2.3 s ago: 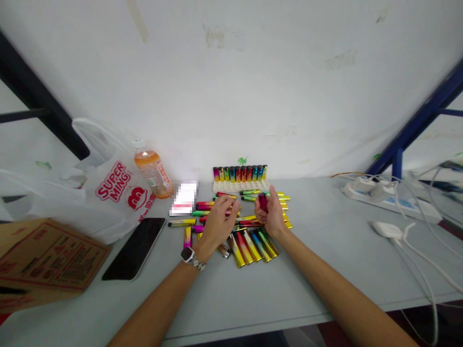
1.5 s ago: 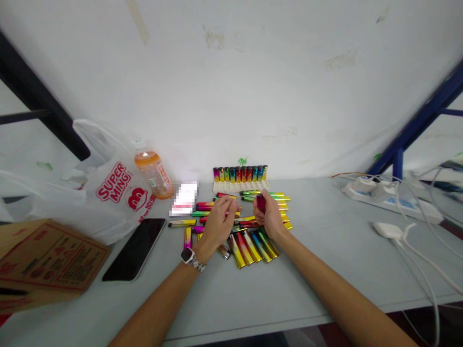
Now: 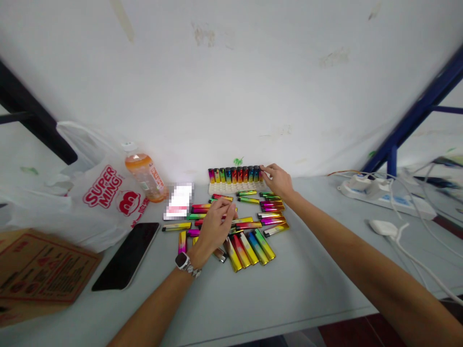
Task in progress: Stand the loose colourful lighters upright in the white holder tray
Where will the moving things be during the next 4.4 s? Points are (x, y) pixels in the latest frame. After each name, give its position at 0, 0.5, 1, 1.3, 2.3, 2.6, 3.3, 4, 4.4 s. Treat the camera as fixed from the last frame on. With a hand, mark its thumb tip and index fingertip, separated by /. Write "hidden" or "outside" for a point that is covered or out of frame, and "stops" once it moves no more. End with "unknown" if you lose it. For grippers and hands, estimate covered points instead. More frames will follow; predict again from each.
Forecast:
green and gold lighter: (249, 200) (249, 200) (245, 201) (244, 185) (252, 205) (248, 207) (252, 206) (232, 196) (216, 182)
left hand: (235, 205)/(238, 218) (235, 206)/(237, 219) (235, 207)/(237, 218) (234, 206)/(236, 218) (235, 207)/(237, 218) (235, 207)/(236, 219) (235, 207)/(237, 219) (234, 208)/(234, 219) (226, 209)/(228, 216)
right hand: (262, 173)/(260, 168) (261, 181)/(263, 165) (246, 203)/(247, 198) (241, 189)/(242, 189) (253, 194)/(251, 210) (256, 189)/(244, 208) (254, 193)/(249, 211) (230, 197)/(233, 190) (221, 180)/(219, 176)

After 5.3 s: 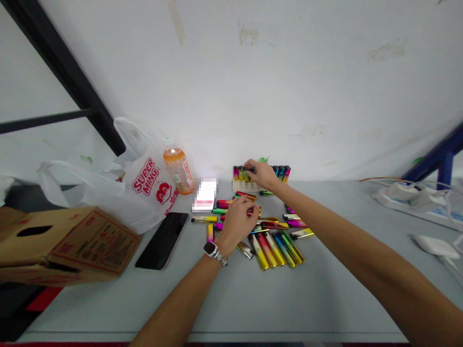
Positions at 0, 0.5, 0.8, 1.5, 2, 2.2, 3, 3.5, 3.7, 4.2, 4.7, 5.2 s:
green and gold lighter: (266, 193) (266, 193) (266, 193) (269, 195) (258, 199) (255, 202) (255, 202) (253, 205) (252, 206) (251, 206) (258, 205) (263, 199)
left hand: (257, 206)/(257, 214) (260, 205)/(258, 214) (260, 205)/(257, 215) (264, 207)/(261, 218) (264, 200)/(262, 194) (265, 198)/(266, 200) (264, 200)/(263, 204) unknown
right hand: (247, 172)/(244, 168) (249, 172)/(245, 170) (251, 173)/(247, 170) (274, 199)/(271, 193) (260, 205)/(260, 206) (264, 208)/(260, 199) (272, 214)/(267, 209) (271, 213)/(269, 211) (270, 213)/(268, 212) (270, 216)/(267, 214) (269, 202)/(271, 208) (264, 199)/(264, 199)

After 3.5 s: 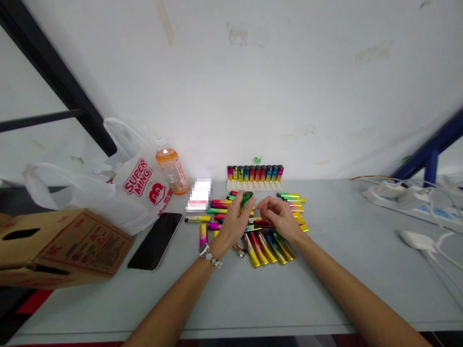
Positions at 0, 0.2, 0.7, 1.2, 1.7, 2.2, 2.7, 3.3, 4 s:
green and gold lighter: (244, 204) (243, 206) (242, 206) (249, 205) (253, 198) (233, 176) stops
right hand: (261, 212)/(260, 210) (261, 213)/(259, 211) (261, 215)/(258, 213) (259, 201)/(261, 207) (254, 199)/(255, 198) (233, 172)/(231, 169) (234, 171)/(234, 170) (232, 170)/(232, 168) (237, 180)/(233, 169)

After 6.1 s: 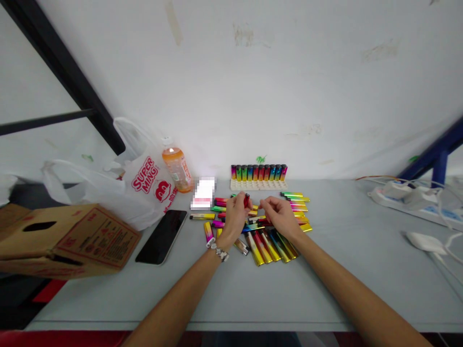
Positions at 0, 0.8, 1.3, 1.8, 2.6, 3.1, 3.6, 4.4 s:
red and gold lighter: (246, 201) (246, 203) (246, 203) (246, 202) (232, 176) stops
left hand: (247, 192)/(250, 207) (248, 190)/(251, 209) (246, 188)/(251, 209) (238, 189)/(250, 202) (234, 204)/(234, 210) stops
right hand: (259, 200)/(261, 211) (258, 203)/(261, 215) (258, 202)/(261, 214) (251, 198)/(251, 197) (231, 172)/(229, 170) (231, 170)/(230, 169) (232, 171)/(231, 170) (242, 200)/(246, 198)

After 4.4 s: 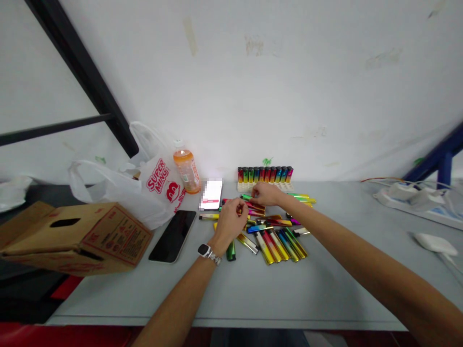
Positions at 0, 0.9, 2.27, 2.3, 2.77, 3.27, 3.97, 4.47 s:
green and gold lighter: (248, 198) (262, 185) (263, 202) (263, 202) (263, 202) (264, 193) (240, 178) (240, 179)
left hand: (245, 206)/(246, 210) (268, 184)/(266, 188) (262, 193)/(266, 209) (262, 194)/(265, 209) (261, 189)/(265, 208) (249, 185)/(260, 194) (251, 214)/(251, 215) (252, 214)/(251, 215)
right hand: (251, 201)/(254, 198) (271, 194)/(272, 195) (273, 196)/(273, 210) (273, 195)/(273, 210) (272, 197)/(270, 200) (264, 186)/(263, 183) (240, 173)/(238, 173) (238, 173)/(237, 174)

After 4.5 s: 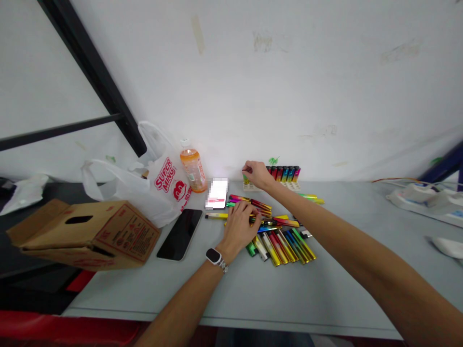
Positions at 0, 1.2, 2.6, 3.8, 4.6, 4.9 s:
red and gold lighter: (260, 204) (261, 203) (296, 196) (292, 192) (254, 177) (254, 178)
left hand: (259, 214)/(258, 215) (254, 212)/(258, 212) (272, 205)/(272, 210) (273, 207)/(273, 212) (263, 208)/(265, 209) (263, 209)/(265, 211)
right hand: (245, 172)/(243, 173) (262, 204)/(264, 203) (287, 196)/(290, 206) (283, 193)/(284, 192) (254, 173)/(254, 173) (254, 172)/(253, 174)

